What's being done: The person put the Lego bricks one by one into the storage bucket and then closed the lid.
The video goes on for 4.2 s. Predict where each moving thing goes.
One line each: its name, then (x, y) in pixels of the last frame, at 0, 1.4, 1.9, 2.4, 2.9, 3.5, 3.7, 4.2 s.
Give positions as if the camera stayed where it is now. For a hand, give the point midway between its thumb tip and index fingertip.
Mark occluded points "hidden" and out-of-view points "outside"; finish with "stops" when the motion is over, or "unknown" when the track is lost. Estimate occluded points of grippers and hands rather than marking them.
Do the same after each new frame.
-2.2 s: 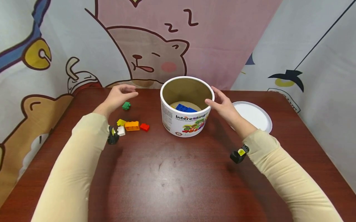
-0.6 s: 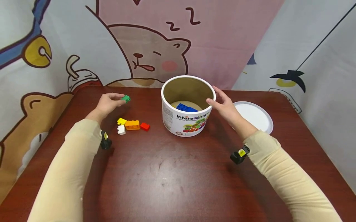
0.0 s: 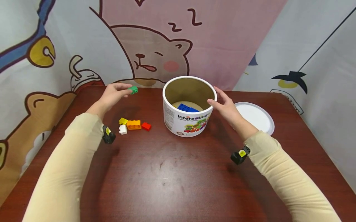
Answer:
green Lego brick: (134, 90) (172, 82) (185, 90) hidden hidden hidden hidden hidden
left hand: (136, 88) (174, 80) (188, 88) (188, 87) (152, 90) (124, 114) (125, 116) (127, 119)

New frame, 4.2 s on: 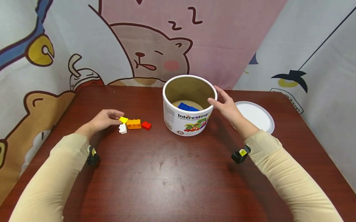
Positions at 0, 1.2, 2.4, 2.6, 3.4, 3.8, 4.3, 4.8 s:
yellow Lego brick: (123, 120) (122, 107) (136, 87) (142, 83) (176, 86) (186, 92) hidden hidden
left hand: (126, 119) (124, 105) (138, 86) (144, 82) (179, 84) (189, 90) (182, 83) (151, 92)

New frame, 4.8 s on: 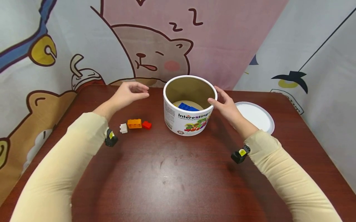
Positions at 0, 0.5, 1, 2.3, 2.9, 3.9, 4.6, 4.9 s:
orange Lego brick: (135, 124) (135, 124) (135, 124) (136, 106) (145, 95) (178, 89) hidden hidden
left hand: (152, 92) (138, 111) (137, 121) (139, 104) (148, 92) (181, 86) (191, 86) (179, 83)

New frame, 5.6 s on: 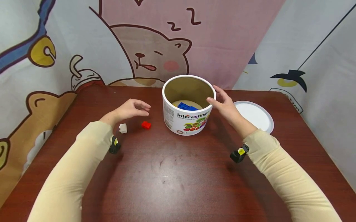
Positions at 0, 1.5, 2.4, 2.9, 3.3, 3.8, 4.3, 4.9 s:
red Lego brick: (146, 125) (143, 112) (144, 92) (156, 85) (169, 85) (184, 88) (191, 99) (198, 106)
left hand: (153, 111) (149, 112) (150, 92) (162, 85) (175, 85) (190, 89) (196, 92) (162, 88)

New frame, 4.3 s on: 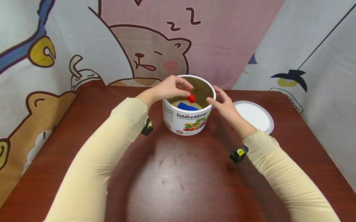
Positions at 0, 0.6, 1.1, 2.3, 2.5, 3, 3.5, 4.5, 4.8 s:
red Lego brick: (191, 99) (198, 106) stops
white Lego brick: (123, 128) (123, 128) (123, 128) (124, 126) (124, 124) (127, 112) (135, 95) (171, 85) (182, 88)
left hand: (195, 92) (162, 88) (131, 109) (130, 127) (129, 124) (132, 111) (140, 93) (177, 82) (189, 85)

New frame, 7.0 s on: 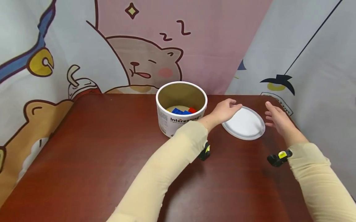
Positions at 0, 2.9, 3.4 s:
round white plastic lid: (243, 123) (236, 90) (214, 89)
left hand: (243, 103) (211, 84) (190, 80)

